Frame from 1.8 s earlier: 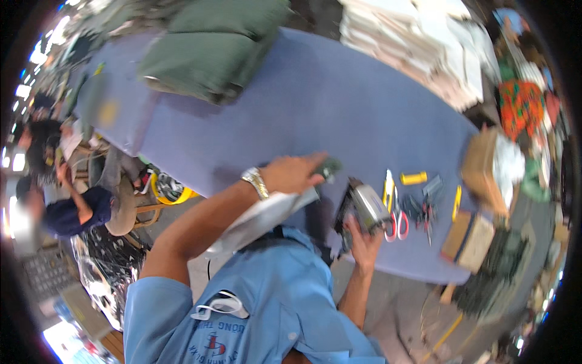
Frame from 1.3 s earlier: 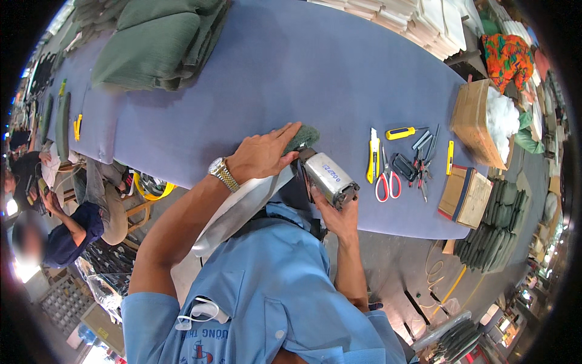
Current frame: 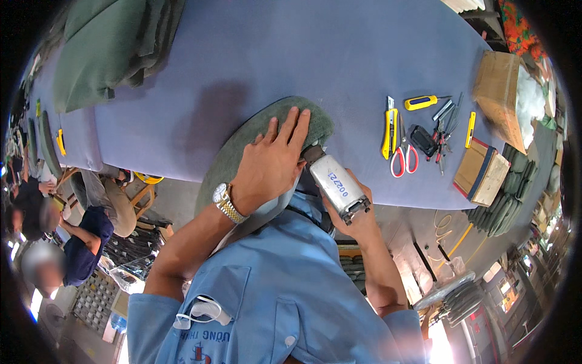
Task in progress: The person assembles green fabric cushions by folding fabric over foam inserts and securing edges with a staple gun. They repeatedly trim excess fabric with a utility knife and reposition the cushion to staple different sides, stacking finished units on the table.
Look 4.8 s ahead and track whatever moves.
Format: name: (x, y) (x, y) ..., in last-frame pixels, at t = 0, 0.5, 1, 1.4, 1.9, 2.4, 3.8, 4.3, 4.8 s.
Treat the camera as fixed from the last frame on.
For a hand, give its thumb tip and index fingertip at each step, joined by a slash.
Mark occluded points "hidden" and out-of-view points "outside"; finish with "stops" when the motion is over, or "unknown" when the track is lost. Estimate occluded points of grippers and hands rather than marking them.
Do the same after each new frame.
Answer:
green fabric cushion: (244, 159) (257, 172) (265, 166) (258, 169) (266, 179) (265, 179) (271, 180) (267, 185) (285, 190)
silver pneumatic staple gun: (336, 185) (324, 161) (327, 181) (333, 171) (323, 177) (330, 181) (326, 170) (323, 171) (352, 161)
left hand: (291, 164)/(304, 109) (292, 161)/(287, 107) (263, 196)/(261, 157) (347, 77)/(346, 73) (358, 113)/(346, 128) (356, 116)/(336, 131) (356, 104)/(350, 125) (357, 99)/(343, 126) (348, 104)/(349, 119)
right hand: (323, 197)/(327, 178) (315, 180)/(324, 157) (318, 198)/(327, 179) (320, 188)/(329, 169) (316, 191)/(326, 178) (319, 193)/(330, 181) (318, 189)/(333, 160) (317, 184)/(327, 168) (339, 179)/(356, 157)

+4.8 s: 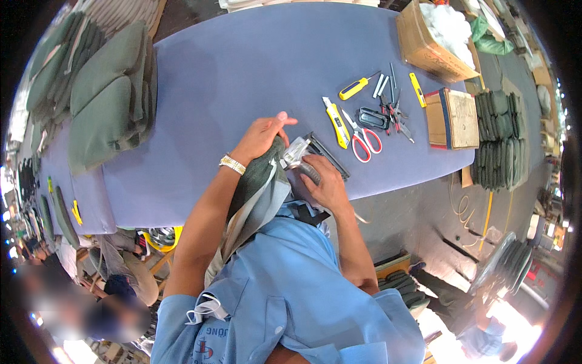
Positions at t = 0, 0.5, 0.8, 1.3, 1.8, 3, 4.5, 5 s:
left hand: (280, 113)/(293, 128) (211, 168)/(209, 158) (221, 166)/(216, 152) (237, 161)/(229, 145) (231, 155)/(226, 139) (114, 185)/(123, 158) unknown

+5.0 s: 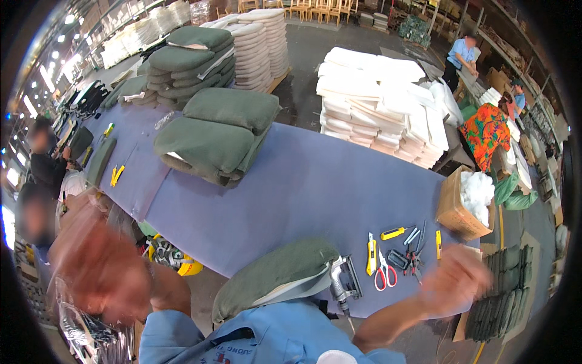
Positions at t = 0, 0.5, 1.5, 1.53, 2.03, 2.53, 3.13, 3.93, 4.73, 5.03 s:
green fabric cushion: (276, 275) (278, 285) (271, 280) (271, 279) (282, 273) (288, 273) (289, 273) (290, 270) (300, 272) (302, 267)
silver pneumatic staple gun: (343, 284) (343, 284) (343, 284) (343, 284) (343, 284) (343, 284) (343, 284) (343, 284) (364, 289) (351, 286)
left hand: (112, 273)/(79, 236) (217, 292)/(215, 292) (223, 282)/(224, 293) (223, 282)/(224, 293) (241, 291)/(234, 296) (325, 239)/(329, 236) (321, 254)/(325, 242) (324, 274)/(322, 249) (323, 269)/(320, 244) (322, 268)/(319, 242)
right hand: (443, 287)/(446, 269) (334, 273)/(335, 275) (307, 269)/(306, 283) (308, 267)/(306, 281) (317, 251)/(314, 266) (323, 254)/(323, 266) (324, 256)/(317, 266) (342, 268)/(331, 275) (352, 295)/(359, 287) (339, 294)/(344, 288)

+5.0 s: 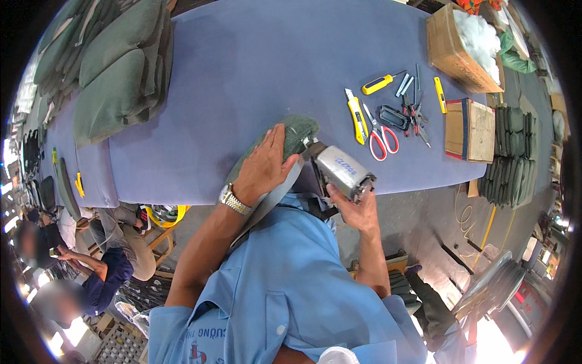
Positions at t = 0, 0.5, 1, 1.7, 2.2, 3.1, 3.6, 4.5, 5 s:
green fabric cushion: (268, 168) (263, 171) (265, 172) (265, 168) hidden hidden (250, 195) (247, 177) (256, 171)
silver pneumatic staple gun: (340, 171) (328, 172) (327, 177) (320, 172) (323, 172) (322, 174) (320, 173) (316, 176) (321, 180)
right hand: (327, 188)/(332, 175) (319, 192)/(325, 172) (316, 194)/(323, 177) (311, 188)/(318, 172) (313, 178)/(318, 164) (315, 177)/(318, 165) (315, 175)/(317, 161) (314, 192)/(321, 170) (315, 194)/(321, 177)

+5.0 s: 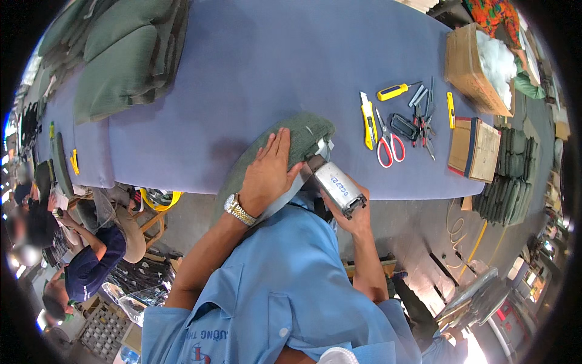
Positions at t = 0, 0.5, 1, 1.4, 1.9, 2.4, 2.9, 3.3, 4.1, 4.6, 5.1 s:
green fabric cushion: (268, 168) (268, 162) (261, 166) (259, 168) (236, 187) (234, 203) (214, 196) (181, 164) (186, 139) (181, 141) (176, 139)
silver pneumatic staple gun: (336, 187) (334, 184) (331, 190) (330, 188) (345, 184) (331, 162) (335, 129) stops
left hand: (297, 166)/(283, 129) (295, 171)/(287, 131) (293, 174)/(288, 131) (293, 172)/(286, 130) (305, 165)/(299, 134) (280, 191)/(262, 149) (235, 149)/(224, 120) (218, 115)/(210, 89) (244, 99)/(240, 77) (239, 109)/(231, 78) (232, 116)/(225, 81)
right hand: (321, 196)/(329, 179) (320, 200)/(332, 174) (321, 200)/(323, 186) (317, 202)/(323, 187) (333, 190)/(335, 180) (323, 174)/(334, 163) (322, 151)/(327, 135) (318, 136)/(316, 118) (268, 151)/(280, 138) (283, 183)/(297, 175) (292, 199)/(303, 196)

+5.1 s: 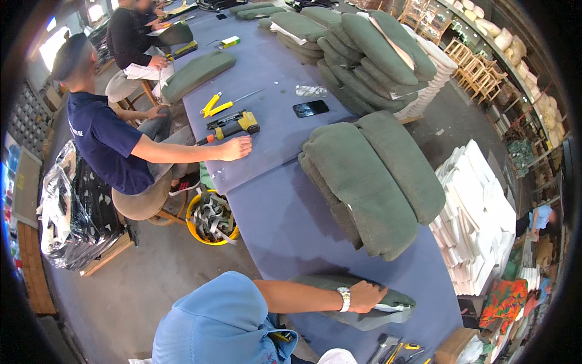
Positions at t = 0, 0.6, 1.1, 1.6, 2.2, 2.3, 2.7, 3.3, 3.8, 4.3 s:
green fabric cushion: (355, 298) (352, 310) (341, 322) (354, 328) (361, 321) (363, 320) (366, 322) (363, 324) (365, 317) (362, 319)
silver pneumatic staple gun: (385, 346) (385, 346) (385, 346) (385, 346) (385, 346) (385, 346) (381, 344) outside (375, 350) (373, 348)
left hand: (367, 307)/(385, 287) (357, 315)/(369, 299) (356, 325)/(360, 304) (383, 317)/(384, 309) (375, 321)/(381, 305) (368, 326)/(380, 304) (363, 328)/(380, 305) (365, 328)/(380, 306) (359, 326)/(380, 304) (359, 325)/(381, 304)
right hand: (327, 361)/(325, 361) (376, 324)/(372, 324) (370, 327)/(370, 324) (371, 329)/(371, 329) (379, 320)/(376, 317) (377, 321)/(373, 319) (374, 353)/(387, 351) (369, 362)/(378, 357) (368, 349)/(374, 345) (365, 349)/(373, 343)

